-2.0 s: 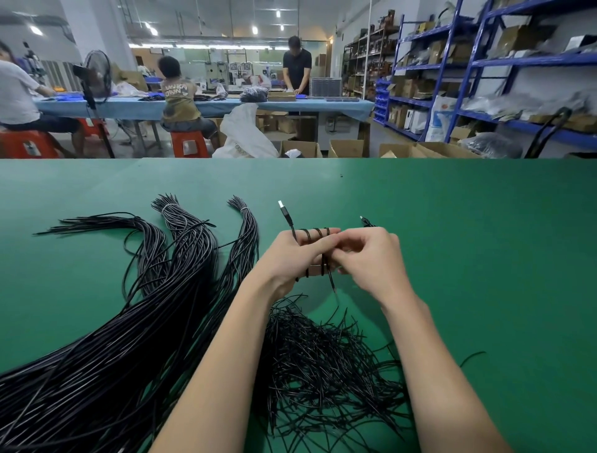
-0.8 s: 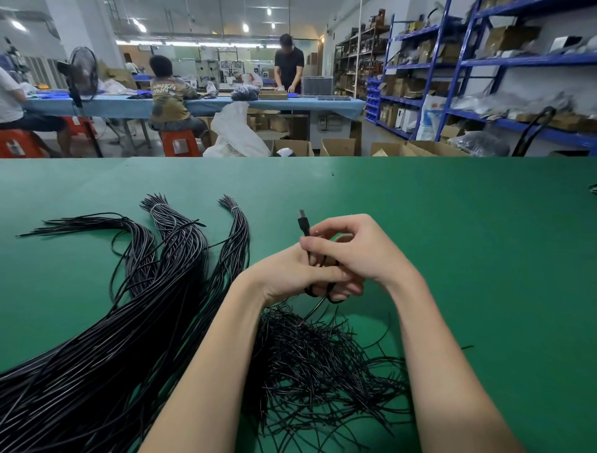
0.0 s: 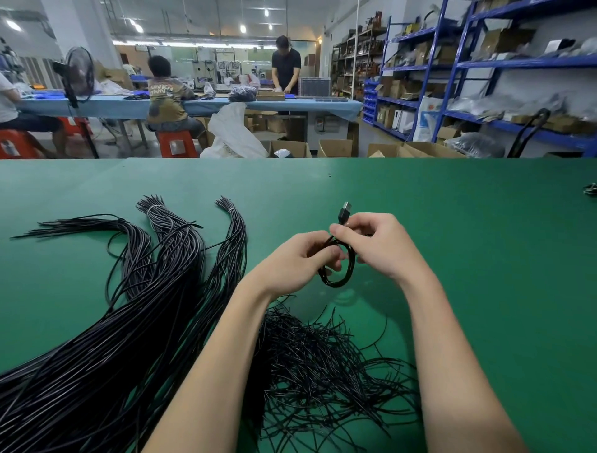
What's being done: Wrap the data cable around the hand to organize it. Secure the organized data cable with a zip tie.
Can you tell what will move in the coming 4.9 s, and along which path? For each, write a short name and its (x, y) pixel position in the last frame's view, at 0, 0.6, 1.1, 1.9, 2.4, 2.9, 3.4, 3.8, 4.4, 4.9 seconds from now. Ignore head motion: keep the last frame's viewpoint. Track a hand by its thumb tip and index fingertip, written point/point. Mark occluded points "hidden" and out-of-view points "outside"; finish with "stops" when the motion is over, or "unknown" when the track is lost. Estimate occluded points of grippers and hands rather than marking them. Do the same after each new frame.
black USB data cable: (337, 260) (333, 256) (342, 253) (348, 252) (309, 239) (310, 240) (319, 236) (308, 236) stops
black twist tie: hidden hidden hidden hidden hidden hidden hidden hidden (323, 320) (354, 252)
left hand: (337, 249)/(341, 259) (337, 234)/(357, 241) (348, 239)/(352, 263) (351, 252)/(345, 255) (313, 236)/(315, 238) (314, 236)/(316, 238) (322, 233)/(320, 234) (311, 233)/(310, 234) stops
right hand: (331, 224)/(339, 239) (332, 229)/(333, 229) (332, 217)/(331, 244) (347, 215)/(365, 247) (321, 333)/(322, 324) (321, 311)/(325, 305) (305, 266)/(306, 274) (315, 302)/(320, 303) (323, 326)/(324, 318) (366, 246)/(363, 244)

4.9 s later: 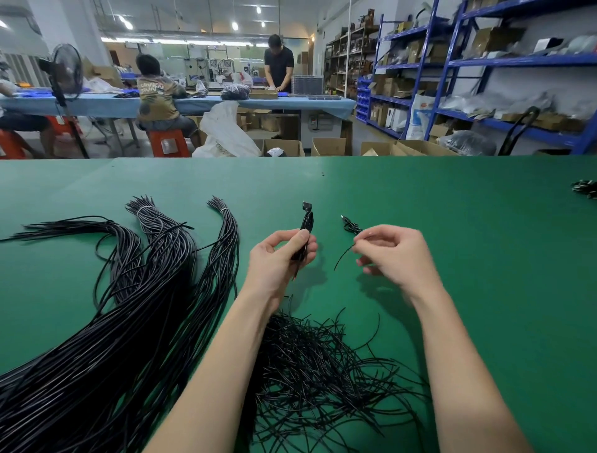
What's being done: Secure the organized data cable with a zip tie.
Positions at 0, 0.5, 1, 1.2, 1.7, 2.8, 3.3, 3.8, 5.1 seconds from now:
black USB data cable: (303, 235) (316, 235) (320, 230) (324, 232) (331, 234) (328, 233) (326, 233) (334, 239) (322, 240)
black twist tie: (346, 252) (317, 235) (316, 223) (321, 225) (322, 230) (325, 234) (322, 235) (329, 241) (330, 237)
left hand: (307, 234)/(306, 235) (318, 237)/(317, 240) (323, 235)/(319, 239) (326, 238)/(323, 237) (327, 242)/(320, 247) (323, 231)/(329, 233) (319, 230)/(325, 228) (327, 235)/(332, 234) (326, 240)/(333, 239)
right hand: (358, 246)/(355, 243) (329, 244)/(328, 240) (322, 234)/(325, 238) (322, 236)/(328, 241) (325, 242)/(326, 244) (334, 242)/(327, 245) (327, 246)/(324, 248) (330, 258)/(326, 258) (336, 226)/(329, 227)

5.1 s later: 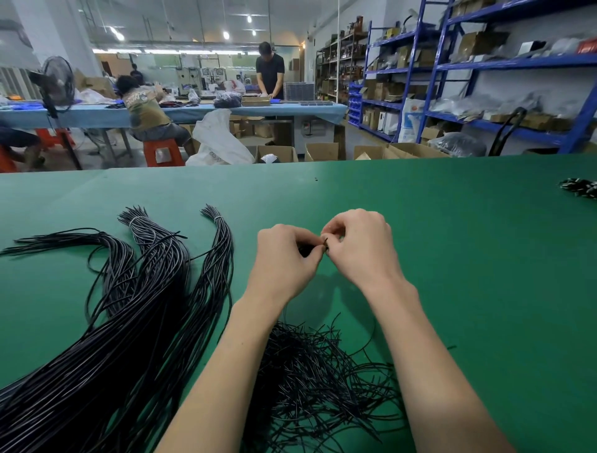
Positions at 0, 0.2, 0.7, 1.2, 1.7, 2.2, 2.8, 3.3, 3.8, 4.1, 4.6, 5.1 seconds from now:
black USB data cable: (315, 247) (314, 245) (309, 256) (311, 247) (307, 248) (306, 235) (304, 239) (313, 242) (302, 249) stops
black twist tie: (324, 243) (321, 243) (313, 246) (315, 238) (309, 241) (310, 237) (310, 240) (316, 248) (305, 250) (308, 252) (301, 247) (306, 245)
left hand: (320, 246)/(326, 245) (319, 245)/(323, 250) (314, 251)/(314, 249) (314, 234)/(315, 235) (310, 242)/(314, 246) (307, 236)/(311, 234) (306, 239)/(306, 238) (312, 247)/(311, 237) (302, 246)/(307, 249) stops
right hand: (330, 232)/(322, 233) (328, 237)/(323, 240) (320, 247)/(318, 250) (318, 239)/(320, 241) (314, 240)/(313, 240) (310, 238)/(314, 238) (309, 243)/(313, 237) (315, 254)/(315, 254) (307, 250)/(309, 247) (309, 252)/(307, 260) (303, 249)/(304, 249) (309, 247)/(313, 240)

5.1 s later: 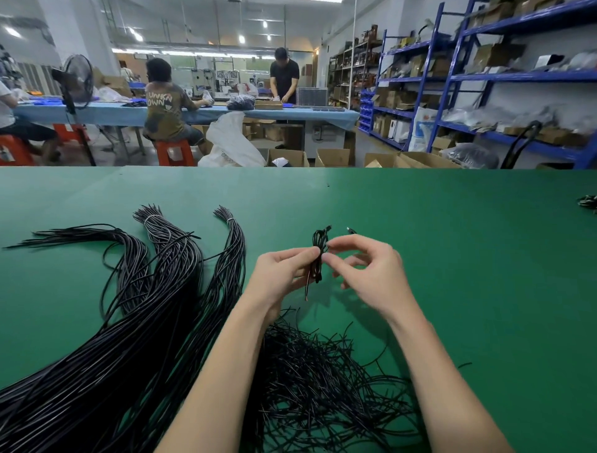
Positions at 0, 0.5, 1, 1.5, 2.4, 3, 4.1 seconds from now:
black USB data cable: (318, 253) (323, 254) (316, 250) (317, 246) (320, 253) (318, 244) (325, 242)
left hand: (318, 252)/(321, 254) (323, 251)/(327, 253) (315, 247)/(318, 250) (318, 244)/(317, 242) (319, 251)/(321, 252) (318, 242)/(319, 241) (323, 245)/(322, 240)

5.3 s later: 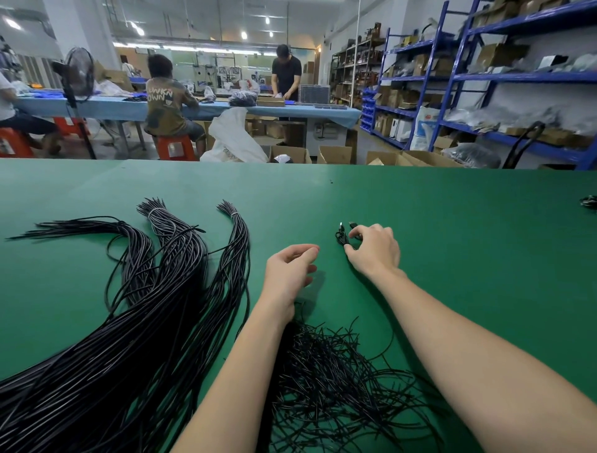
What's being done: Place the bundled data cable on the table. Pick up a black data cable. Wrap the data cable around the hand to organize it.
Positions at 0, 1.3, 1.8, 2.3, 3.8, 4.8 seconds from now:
black USB data cable: (347, 236) (362, 246) stops
black twist tie: (348, 237) (360, 243) stops
black USB data cable: hidden (248, 301) (241, 318) (282, 236) (328, 229) (371, 298)
left hand: (315, 248)/(319, 247) (301, 255)/(308, 250) unknown
right hand: (347, 241)/(350, 234) (305, 284)/(310, 294) (246, 292)/(253, 280) (291, 220)/(287, 213) (329, 230)/(328, 249) (342, 180)/(331, 203)

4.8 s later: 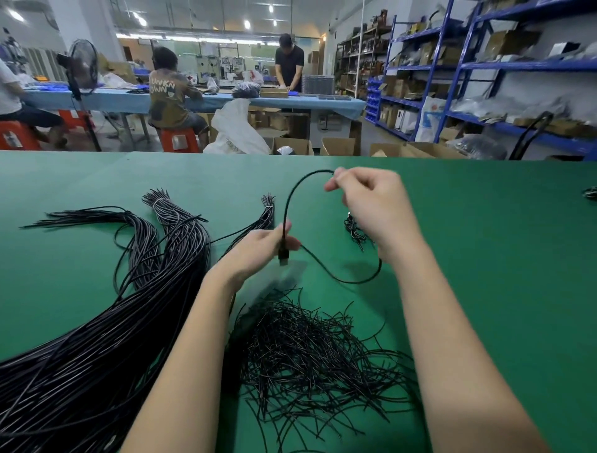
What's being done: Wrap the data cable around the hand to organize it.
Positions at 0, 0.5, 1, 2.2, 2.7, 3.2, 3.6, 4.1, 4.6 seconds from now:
black USB data cable: (359, 280) (325, 269) (305, 269) (283, 247) (293, 260) (278, 235) (307, 264) (298, 250) (304, 253)
left hand: (289, 222)/(302, 247) (283, 184)/(319, 214) (286, 192)/(330, 195) (287, 192)/(325, 188) (316, 228)/(342, 243) (265, 196)/(297, 190) (326, 239)/(348, 267) (298, 215)/(321, 237) (330, 241)/(335, 252)
right hand: (335, 169)/(324, 191) (311, 224)/(302, 235) (315, 277)/(320, 291) (301, 272)/(312, 284) (309, 225)/(310, 232) (301, 257)/(307, 278) (321, 245)/(318, 250) (311, 235)/(317, 233) (321, 255)/(321, 253)

